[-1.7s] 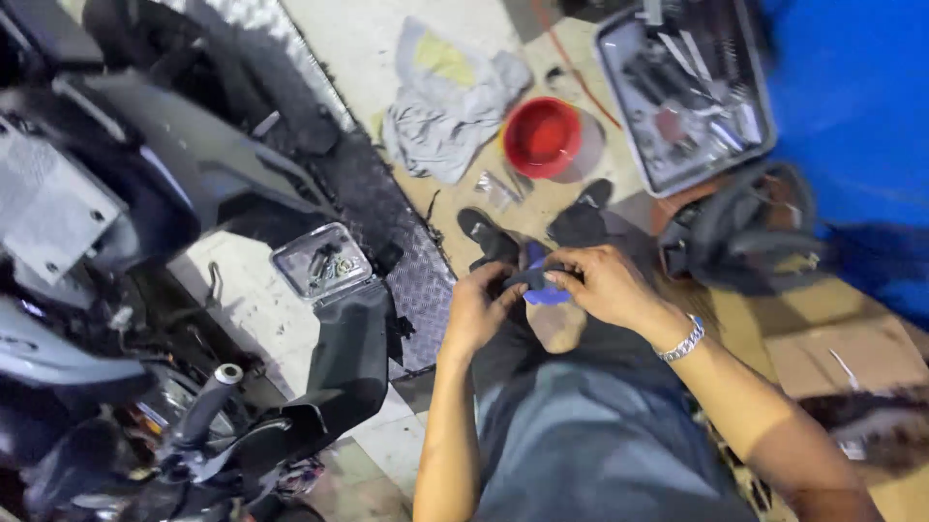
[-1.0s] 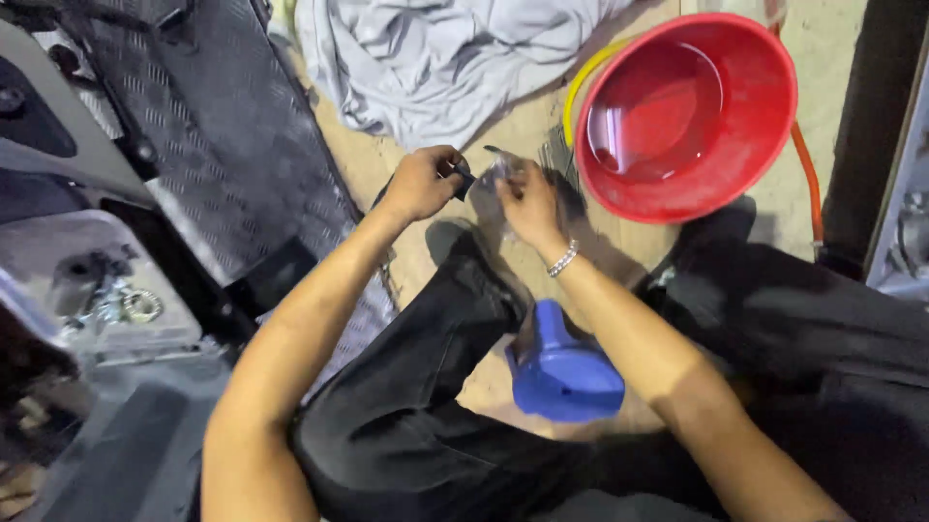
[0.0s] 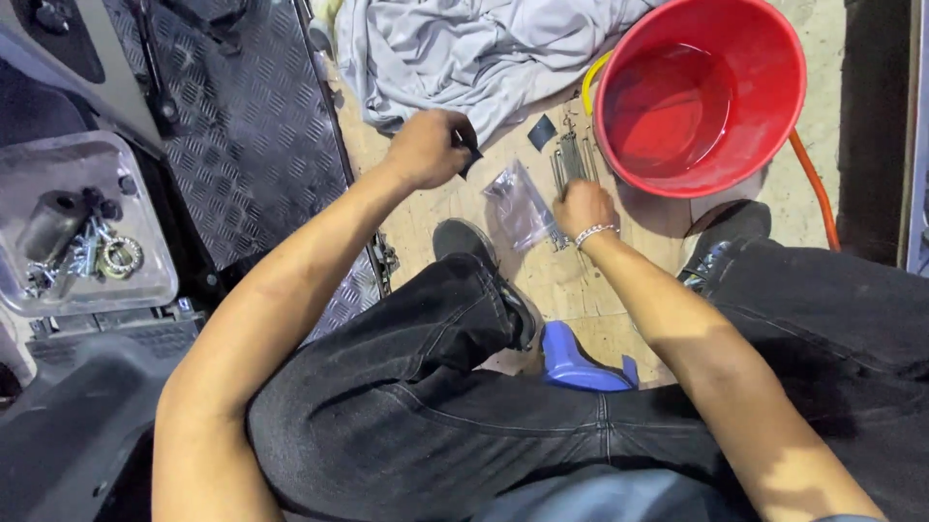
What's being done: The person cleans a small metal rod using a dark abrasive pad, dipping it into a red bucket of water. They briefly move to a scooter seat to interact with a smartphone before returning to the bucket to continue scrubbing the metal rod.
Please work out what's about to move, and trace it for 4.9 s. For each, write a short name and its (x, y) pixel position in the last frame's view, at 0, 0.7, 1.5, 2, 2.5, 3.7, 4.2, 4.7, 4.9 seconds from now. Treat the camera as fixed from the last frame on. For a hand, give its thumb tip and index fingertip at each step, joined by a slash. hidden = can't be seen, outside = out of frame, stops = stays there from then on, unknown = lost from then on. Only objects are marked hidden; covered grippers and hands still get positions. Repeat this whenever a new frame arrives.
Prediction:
larger dark abrasive pad: (467, 152) (483, 173) (507, 179) (538, 157) (674, 100) (694, 116) (707, 102) (710, 67) (717, 96)
thin metal rod: hidden hidden hidden hidden (728, 106) (696, 83) (702, 77) (709, 76) (702, 78)
left hand: (465, 152)/(477, 144) (482, 184)/(489, 175) (498, 172)/(503, 158) (545, 153)/(543, 142) (673, 109)/(672, 88) (682, 100)/(687, 98) (696, 85)/(699, 81) (701, 54)/(712, 43) (709, 82)/(716, 74)
right hand: (560, 202)/(567, 204) (561, 202)/(561, 207) (628, 177)/(630, 170) (599, 150)/(606, 148) (753, 139)/(756, 106) (724, 136)/(722, 136) (726, 133)/(720, 133) (733, 134)/(721, 145) (736, 131)/(724, 146)

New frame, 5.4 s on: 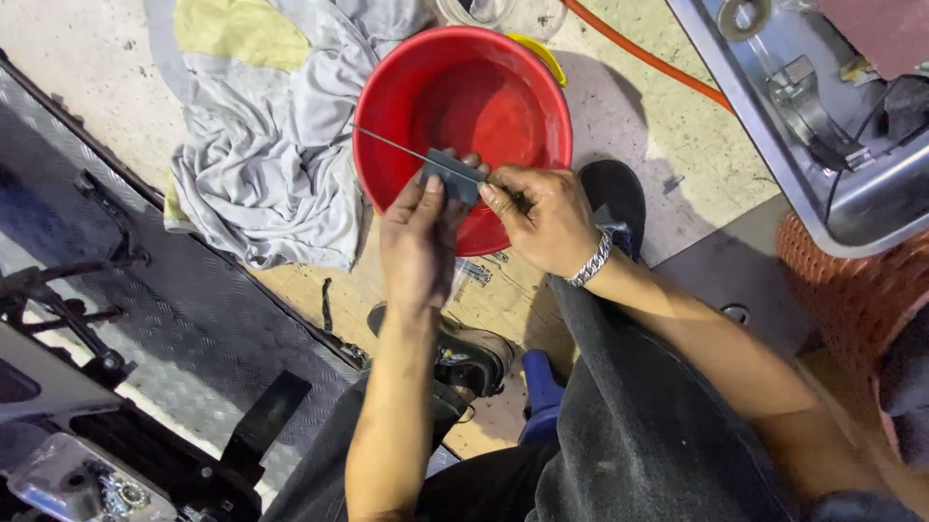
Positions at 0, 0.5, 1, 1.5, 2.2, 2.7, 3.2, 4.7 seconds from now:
larger dark abrasive pad: (453, 175) (380, 153) (416, 166) (433, 179) (424, 176) (442, 178) (450, 156) (462, 160)
left hand: (439, 179)/(449, 153) (358, 158)/(369, 127) (399, 165)/(401, 138) (418, 181)/(422, 157) (409, 174)/(414, 150) (420, 173)/(432, 158) (412, 177)/(428, 172) (457, 170)/(453, 166)
right hand: (483, 185)/(483, 201) (483, 192)/(480, 204) (481, 194)/(481, 206) (475, 201)/(467, 194) (481, 196)/(473, 190) (480, 188)/(471, 182) (477, 197)/(473, 194) (478, 195)/(472, 199)

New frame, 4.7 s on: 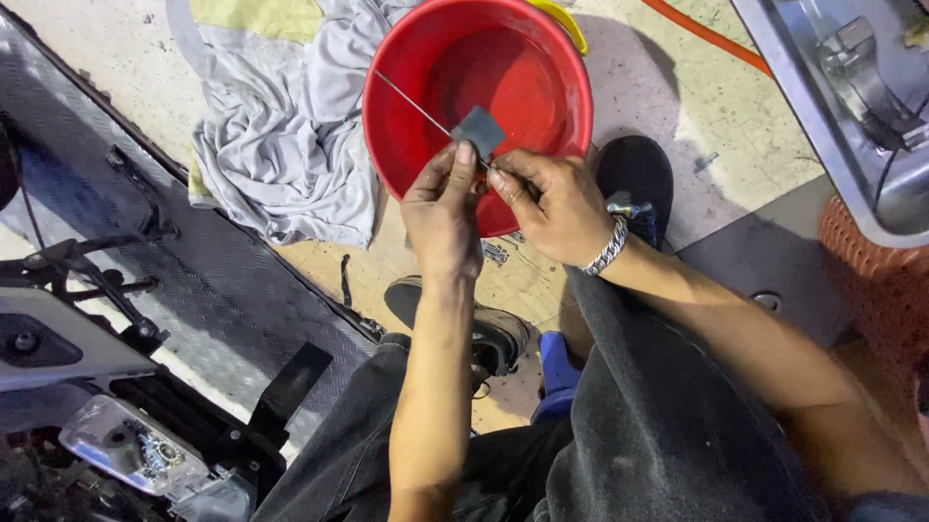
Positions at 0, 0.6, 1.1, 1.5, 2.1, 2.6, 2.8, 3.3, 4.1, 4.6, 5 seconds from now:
larger dark abrasive pad: (478, 133) (391, 79) (412, 77) (448, 92) (450, 104) (403, 75) (495, 118) (463, 102) (476, 113) (450, 92) (500, 95)
thin metal rod: (436, 123) (433, 133) (438, 126) (443, 117) (436, 124) (429, 129) (449, 102) (436, 110) (442, 111) (459, 130) (461, 123)
left hand: (472, 145)/(469, 140) (384, 97)/(385, 97) (403, 106)/(405, 101) (436, 106)/(436, 99) (434, 115)/(430, 112) (393, 91)/(391, 91) (487, 132)/(480, 131) (450, 120)/(447, 115) (467, 122)/(459, 122) (443, 102)/(440, 106) (492, 102)/(483, 116)
right hand: (493, 171)/(487, 176) (493, 178)/(497, 194) (500, 173)/(496, 191) (503, 163)/(502, 193) (491, 178)/(485, 190) (487, 181)/(486, 179) (498, 160)/(495, 161) (486, 159)/(489, 155) (494, 161)/(487, 162) (499, 175)/(501, 173) (513, 128)/(517, 131)

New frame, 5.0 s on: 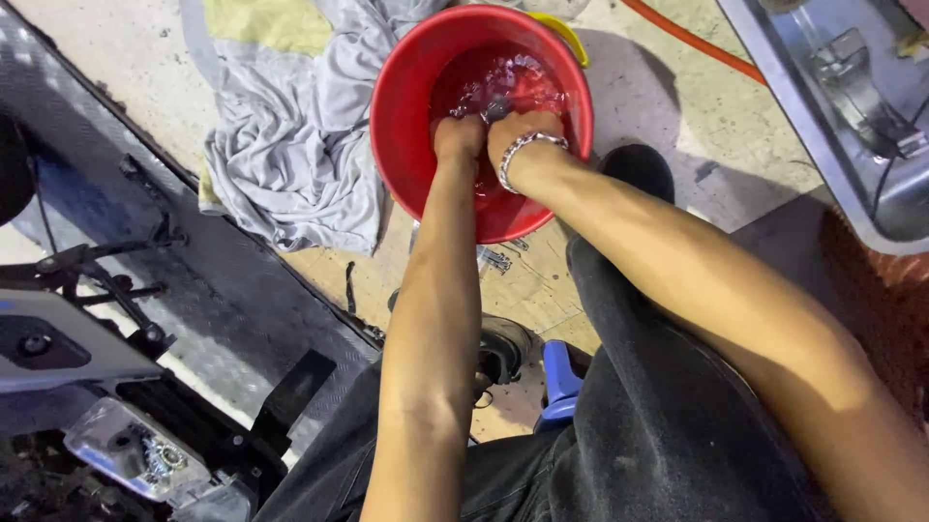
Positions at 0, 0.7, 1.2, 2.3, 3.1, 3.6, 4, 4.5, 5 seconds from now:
larger dark abrasive pad: (493, 110) (472, 110) (477, 127) (409, 63) (412, 68) (402, 93) (393, 75) (443, 107) (492, 138)
thin metal rod: (450, 137) (453, 127) (454, 115) (450, 120) (459, 123) (455, 132) (456, 127) (460, 122) (467, 103)
left hand: (486, 117)/(477, 131) (456, 120)/(460, 124) (465, 129)/(468, 137) (396, 73)/(409, 80) (398, 80)/(414, 84) (385, 103)/(414, 106) (377, 91)/(402, 95) (427, 116)/(444, 123) (479, 145)/(487, 149)
right hand: (506, 142)/(510, 145) (501, 184)/(501, 172) (485, 172)/(482, 168) (489, 179)/(484, 184) (499, 183)/(494, 185) (494, 188)/(489, 189) (497, 186)/(493, 186) (494, 181)/(492, 182) (499, 169)/(504, 207)

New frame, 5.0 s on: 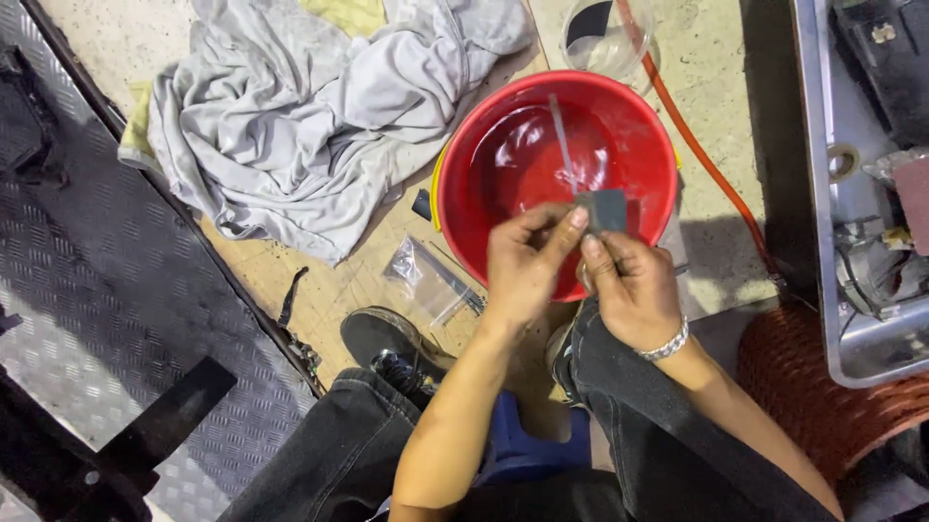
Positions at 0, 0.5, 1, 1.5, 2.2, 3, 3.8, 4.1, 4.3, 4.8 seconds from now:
larger dark abrasive pad: (602, 212) (543, 129) (563, 145) (564, 165) (553, 125) (590, 192) (603, 199) (578, 120) (612, 197) (560, 221)
thin metal rod: (570, 165) (538, 174) (550, 167) (545, 174) (552, 171) (555, 171) (564, 165) (567, 168) (576, 159) (557, 226)
left hand: (589, 215)/(588, 219) (525, 133)/(534, 148) (547, 149)/(553, 163) (552, 168)/(556, 180) (540, 132)/(549, 147) (582, 190)/(582, 203) (587, 204)/(587, 217) (562, 125)/(568, 141) (595, 204)/(595, 207) (555, 230)/(566, 206)
right hand: (587, 239)/(576, 276) (567, 255)/(556, 255) (589, 248)/(573, 273) (591, 248)/(578, 279) (595, 244)/(572, 277) (589, 244)/(576, 270) (593, 245)/(579, 269) (596, 247)/(579, 278) (596, 245)/(580, 274) (578, 261)/(570, 249)

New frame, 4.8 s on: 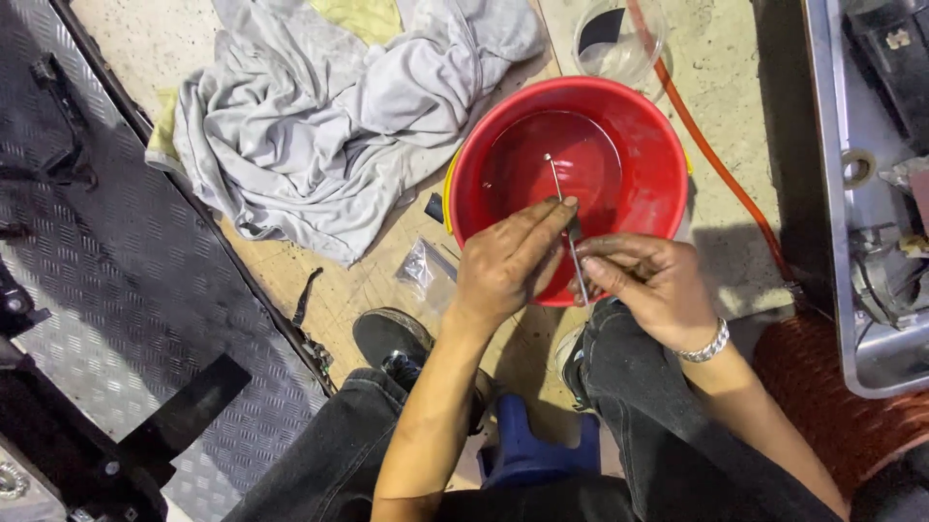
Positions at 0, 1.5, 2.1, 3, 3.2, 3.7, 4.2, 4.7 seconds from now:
larger dark abrasive pad: (570, 225) (561, 179) (587, 203) (587, 195) (579, 172) (575, 170) (582, 174) (584, 182)
thin metal rod: (568, 229) (561, 218) (575, 214) (581, 216) (578, 214) (578, 217) (587, 217) (586, 223)
left hand: (565, 234)/(576, 210) (568, 189)/(544, 188) (597, 207)/(575, 206) (587, 196)/(572, 195) (576, 167)/(562, 172) (570, 165)/(562, 168) (574, 169)/(566, 169) (590, 184)/(573, 169)
right hand: (587, 265)/(580, 252) (581, 265)/(579, 262) (582, 257)/(582, 254) (589, 250)/(588, 246) (584, 250)/(587, 249) (595, 250)/(588, 257) (607, 253)/(594, 263) (599, 258)/(599, 258)

